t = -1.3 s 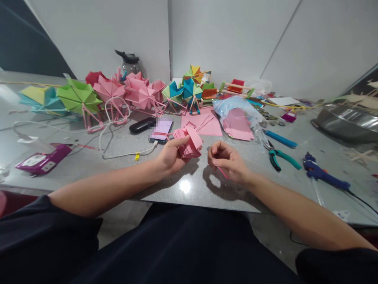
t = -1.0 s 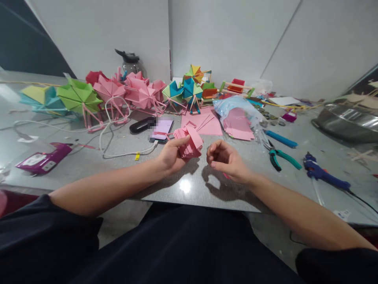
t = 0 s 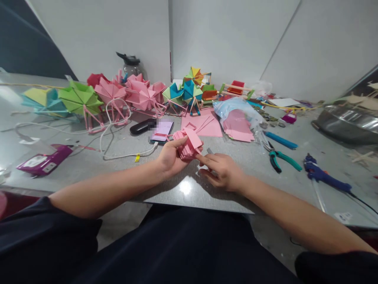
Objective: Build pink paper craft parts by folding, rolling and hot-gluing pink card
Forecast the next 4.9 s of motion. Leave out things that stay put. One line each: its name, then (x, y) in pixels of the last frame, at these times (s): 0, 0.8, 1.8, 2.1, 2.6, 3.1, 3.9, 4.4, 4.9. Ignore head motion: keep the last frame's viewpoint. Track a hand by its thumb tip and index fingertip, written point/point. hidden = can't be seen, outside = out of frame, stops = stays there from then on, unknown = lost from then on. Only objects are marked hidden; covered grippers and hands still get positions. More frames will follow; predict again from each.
pink folded paper wheel: (190, 144) (190, 145) (190, 144) (189, 144) (189, 144) (198, 156) (202, 159) (207, 167) (204, 169)
left hand: (188, 137)/(192, 136) (189, 140)/(194, 139) (188, 140)/(194, 133) (188, 139)/(192, 135) (190, 142)/(192, 137) (205, 173)/(208, 148) (204, 173)/(210, 149) (209, 173)/(208, 162) (202, 165)/(207, 159)
right hand: (200, 170)/(190, 157) (197, 172)/(184, 160) (199, 172)/(187, 161) (199, 173)/(190, 162) (200, 172)/(199, 171) (215, 174)/(212, 151) (216, 163)/(207, 161) (216, 157)/(214, 155) (214, 161)/(213, 158)

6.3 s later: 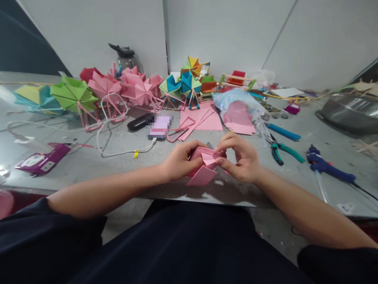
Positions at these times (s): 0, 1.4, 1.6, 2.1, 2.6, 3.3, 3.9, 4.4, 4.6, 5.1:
pink folded paper wheel: (204, 164) (203, 162) (203, 163) (201, 164) (203, 167) (201, 167) (203, 168) (204, 172) (207, 176) (204, 168)
left hand: (203, 158)/(210, 154) (202, 155)/(208, 151) (203, 156)/(209, 152) (204, 157)/(208, 154) (207, 159)/(207, 158) (210, 159)/(206, 158) (207, 163)/(208, 159) (209, 174)/(213, 142) (208, 180)/(215, 152) (208, 168)/(210, 151)
right hand: (215, 160)/(215, 156) (220, 149)/(221, 153) (224, 149)/(221, 158) (216, 167)/(203, 158) (224, 179)/(200, 144) (221, 179)/(199, 156) (216, 153)/(212, 147) (208, 162)/(213, 166) (208, 168)/(215, 171) (215, 145)/(221, 158)

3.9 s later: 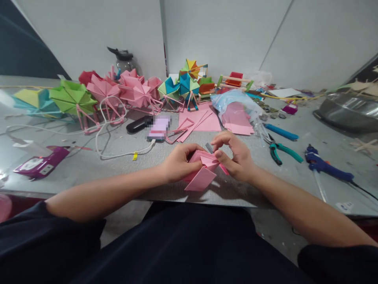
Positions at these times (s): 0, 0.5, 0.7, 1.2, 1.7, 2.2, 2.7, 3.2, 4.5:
pink folded paper wheel: (202, 169) (203, 173) (205, 177) (203, 169) (198, 163) (200, 160) (199, 154) (200, 149) (209, 172)
left hand: (206, 164)/(207, 160) (208, 175)/(211, 143) (207, 181)/(214, 153) (207, 169)/(208, 152) (205, 154)/(196, 153) (203, 163)/(201, 141) (207, 163)/(207, 142) (188, 135)/(198, 143) (197, 159)/(200, 162)
right hand: (215, 154)/(210, 148) (206, 163)/(211, 167) (207, 169)/(214, 171) (213, 146)/(219, 159) (201, 159)/(207, 140) (201, 152)/(206, 146) (210, 145)/(213, 144) (211, 143)/(213, 143) (221, 154)/(219, 152)

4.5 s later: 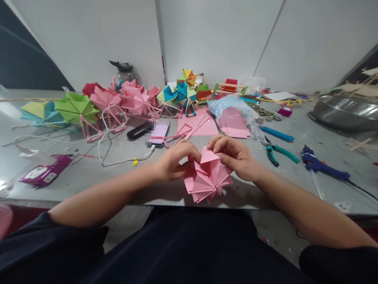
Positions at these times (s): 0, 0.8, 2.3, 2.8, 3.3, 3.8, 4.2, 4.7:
pink folded paper wheel: (207, 175) (204, 171) (205, 159) (207, 160) stops
left hand: (195, 163)/(198, 166) (194, 161)/(201, 158) (195, 163)/(194, 166) (196, 169)/(197, 169) (196, 170)/(200, 167) (196, 170)/(198, 167) (193, 161)/(193, 163) (198, 174)/(195, 169)
right hand: (217, 158)/(215, 156) (221, 176)/(207, 150) (212, 163)/(208, 162) (211, 164)/(208, 166) (215, 161)/(209, 164) (210, 164)/(207, 166) (213, 161)/(207, 165) (208, 166)/(208, 163)

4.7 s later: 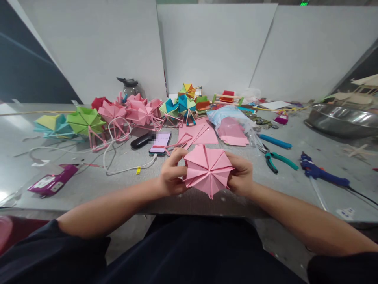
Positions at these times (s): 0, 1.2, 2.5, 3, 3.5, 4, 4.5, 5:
pink folded paper wheel: (208, 170) (207, 174) (211, 167) (211, 169) (208, 164) (209, 155) (212, 156) (213, 159)
left hand: (199, 181)/(196, 176) (202, 177)/(191, 151) (202, 170)/(190, 150) (203, 171)/(192, 148) (200, 170)/(188, 146) (200, 172)/(187, 153) (194, 159)/(190, 160) (194, 165)/(186, 162)
right hand: (209, 174)/(208, 171) (213, 175)/(207, 173) (217, 170)/(213, 167) (215, 176)/(212, 168) (215, 169)/(212, 163) (215, 164)/(213, 159) (225, 166)/(216, 162) (218, 166)/(218, 158)

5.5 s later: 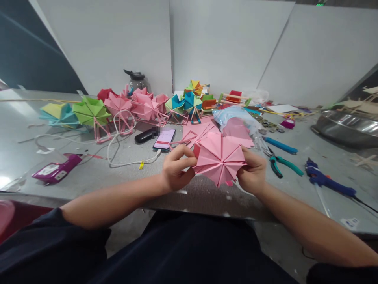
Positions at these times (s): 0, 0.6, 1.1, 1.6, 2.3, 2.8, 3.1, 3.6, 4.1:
pink folded paper wheel: (220, 160) (218, 157) (219, 159) (216, 162) (218, 169) (214, 169) (210, 153) (210, 154) (204, 159)
left hand: (199, 164)/(201, 168) (197, 166)/(197, 168) (202, 170)/(198, 169) (203, 159)/(197, 154) (210, 168)/(209, 161) (209, 168)/(212, 161) (209, 158)/(205, 153) (208, 159)/(204, 153) (209, 163)/(211, 157)
right hand: (223, 167)/(223, 164) (228, 165)/(226, 164) (226, 160)/(225, 154) (234, 143)/(221, 146) unknown

